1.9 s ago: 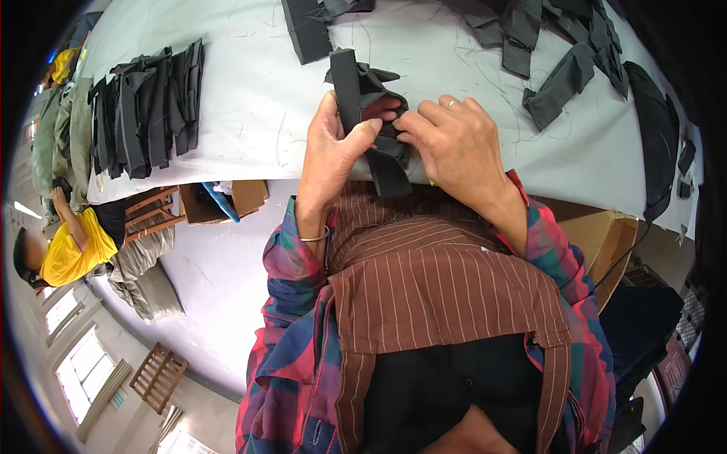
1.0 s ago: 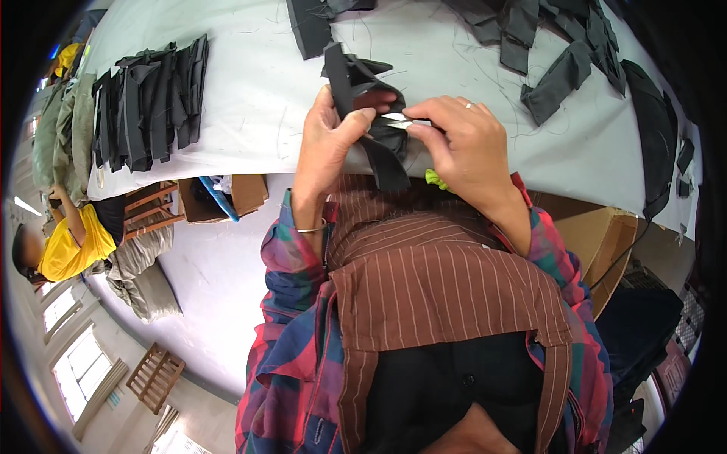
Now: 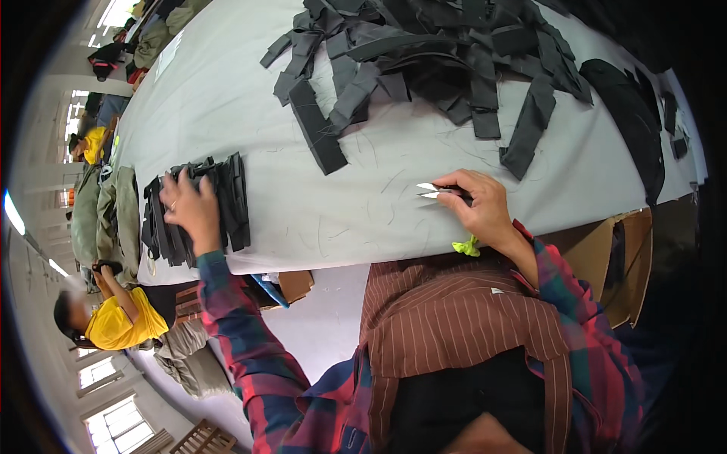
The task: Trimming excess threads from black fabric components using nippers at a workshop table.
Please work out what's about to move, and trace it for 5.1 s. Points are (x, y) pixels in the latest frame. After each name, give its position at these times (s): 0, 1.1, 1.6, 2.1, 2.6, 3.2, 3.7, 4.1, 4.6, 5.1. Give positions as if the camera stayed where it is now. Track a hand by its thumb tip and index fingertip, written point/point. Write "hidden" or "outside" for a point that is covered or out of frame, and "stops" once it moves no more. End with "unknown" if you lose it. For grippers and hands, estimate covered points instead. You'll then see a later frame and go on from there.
metal thread nippers with green cord: (443, 191) (351, 189) (339, 194) (333, 206) (365, 214) (422, 155) (473, 187) (424, 239) (428, 238) (413, 263)
black fabric strip: (316, 127) (325, 231) (321, 232) (320, 239) (325, 244) (387, 259) (376, 217) (324, 231) (342, 205) (325, 215)
black fabric strip: (353, 98) (330, 163) (337, 190) stops
left hand: (203, 180)/(180, 173) (333, 229)/(319, 219) (340, 238)/(322, 227) (337, 244)/(320, 235) (341, 249)/(326, 241) (399, 289)/(398, 266) (288, 268)/(340, 235) (385, 283)/(361, 222) (394, 268)/(383, 227) (359, 277)/(360, 261)
right hand: (440, 198)/(442, 186) (358, 195)/(349, 180) (343, 194)/(341, 186) (339, 207)/(338, 199) (369, 216)/(365, 203) (399, 173)/(388, 144) (464, 194)/(447, 207) (404, 251)/(398, 248) (406, 248)/(407, 247) (404, 274)/(397, 249)

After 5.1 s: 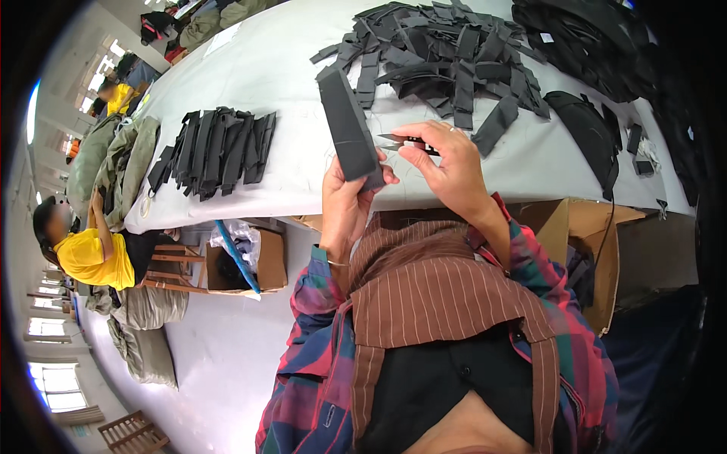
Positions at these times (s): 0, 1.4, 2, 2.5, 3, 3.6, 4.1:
metal thread nippers with green cord: (409, 143) (408, 146) (412, 141) (420, 144) (422, 149) (423, 151) (429, 152)
black fabric strip: (350, 131) (373, 129) (390, 150) (391, 166) (393, 169) (394, 170) (400, 169)
left hand: (366, 165)/(370, 152) (397, 161)/(393, 147) (404, 183)/(402, 168) (403, 198)/(402, 187) (402, 200)/(401, 185) (405, 201)/(403, 187) (408, 200)/(407, 187)
right hand: (402, 150)/(400, 131) (406, 146)/(406, 140) (405, 143)/(407, 136) (415, 146)/(419, 141) (416, 150)/(418, 146) (419, 153)/(424, 149) (422, 152)/(426, 149)

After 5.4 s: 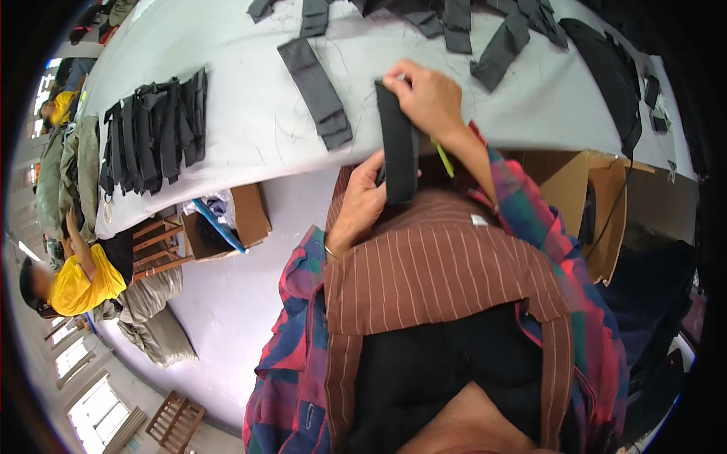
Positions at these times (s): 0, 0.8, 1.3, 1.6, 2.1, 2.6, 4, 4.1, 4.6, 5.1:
metal thread nippers with green cord: (403, 79) (383, 139) (415, 116) (390, 126) (392, 125) (406, 92) (402, 129) (402, 129) (409, 96) (412, 104)
black fabric strip: (398, 141) (369, 101) (364, 114) (348, 111) (352, 110) (375, 132) (369, 137) (370, 138) (371, 115) (355, 92)
left hand: (405, 170)/(406, 154) (372, 128)/(381, 120) (365, 150)/(378, 122) (355, 134)/(363, 120) (358, 131)/(367, 116) (370, 167)/(383, 132) (357, 137)/(360, 130) (356, 139)/(361, 131) (346, 130)/(349, 119) (361, 141)/(353, 138)
right hand: (390, 78)/(391, 74) (388, 134)/(379, 115) (384, 128)/(376, 120) (387, 145)/(376, 122) (379, 146)/(370, 123) (388, 102)/(388, 104) (407, 136)/(406, 124) (409, 138)/(404, 125) (397, 110)/(395, 90) (397, 109)/(400, 97)

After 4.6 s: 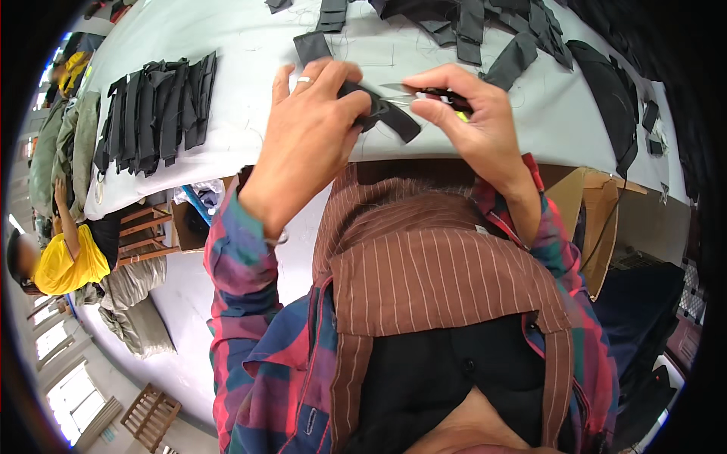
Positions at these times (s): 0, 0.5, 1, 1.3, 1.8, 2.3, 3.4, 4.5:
metal thread nippers with green cord: (423, 95) (421, 105) (405, 119) (403, 120) (408, 118) (385, 118) (393, 98) (426, 78)
black fabric strip: (381, 111) (365, 89) (374, 95) (384, 98) (378, 98) (388, 89) (399, 73) (363, 73)
left hand: (354, 124)/(359, 113) (366, 138)/(359, 134) (367, 139)/(357, 134) (371, 135)/(358, 134) (372, 143)/(361, 143) (374, 149)/(367, 146) (376, 117)/(358, 117) (360, 93)/(343, 94)
right hand: (409, 108)/(409, 88) (407, 109)/(410, 98) (401, 124)/(409, 117) (398, 126)/(406, 117) (402, 123)/(412, 120) (381, 121)/(391, 115) (388, 111)/(387, 84) (407, 83)/(408, 73)

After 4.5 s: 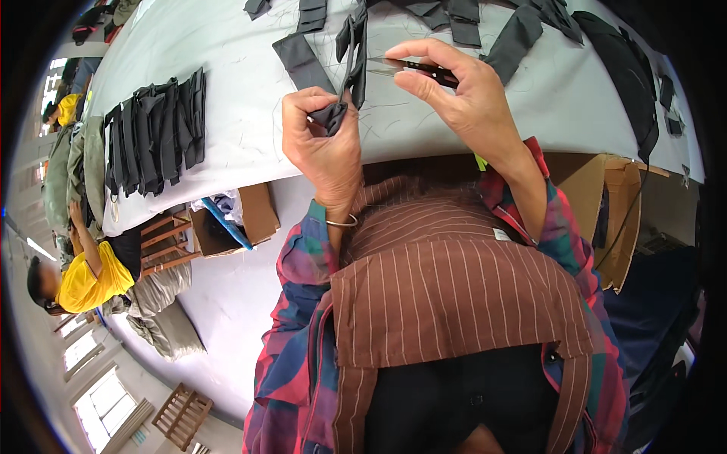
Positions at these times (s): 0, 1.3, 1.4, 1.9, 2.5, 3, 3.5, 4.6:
metal thread nippers with green cord: (418, 69) (430, 108) (430, 111) (376, 104) (394, 94) (395, 99) (414, 119) (438, 128)
black fabric strip: (350, 70) (368, 81) (370, 82) (364, 75) (350, 83) (365, 80) (377, 88) (372, 88)
left hand: (351, 92)/(330, 97) (363, 130)/(353, 124) (364, 132)/(353, 125) (365, 120)/(348, 124) (353, 121)/(340, 113) (357, 124)/(346, 95) (375, 114)/(373, 92) (383, 108)/(382, 92)
right hand: (397, 78)/(399, 66) (403, 116)/(374, 112) (406, 115)/(378, 109) (385, 115)/(371, 98) (376, 115)/(378, 83) (385, 108)/(378, 91) (397, 128)/(395, 118) (436, 133)/(442, 125)

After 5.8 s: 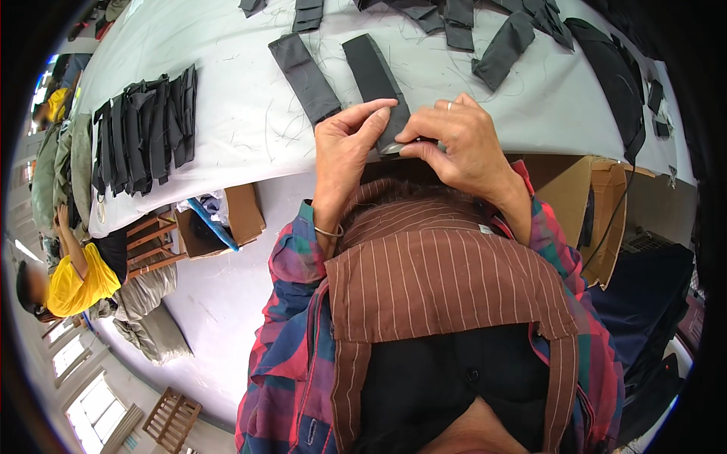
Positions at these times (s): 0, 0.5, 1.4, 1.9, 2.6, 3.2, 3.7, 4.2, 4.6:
metal thread nippers with green cord: (411, 143) (465, 118) (390, 97) (410, 92) (417, 86) (400, 81) (409, 79) (399, 110) (395, 66)
black fabric strip: (376, 91) (409, 110) (383, 165) (375, 157) (380, 151) stops
left hand: (385, 111)/(391, 100) (379, 109)/(384, 91) (379, 109)/(396, 105) (364, 99)/(380, 90) (365, 90)/(381, 81) (369, 97)/(388, 91) (365, 90)/(380, 70) (335, 77)/(372, 73) (339, 87)/(374, 88)
right hand: (406, 148)/(415, 140) (446, 127)/(442, 110) (396, 102)/(394, 89) (413, 97)/(418, 86) (417, 90)/(422, 79) (412, 90)/(417, 79) (415, 87)/(415, 75) (391, 117)/(386, 93) (383, 75)/(380, 70)

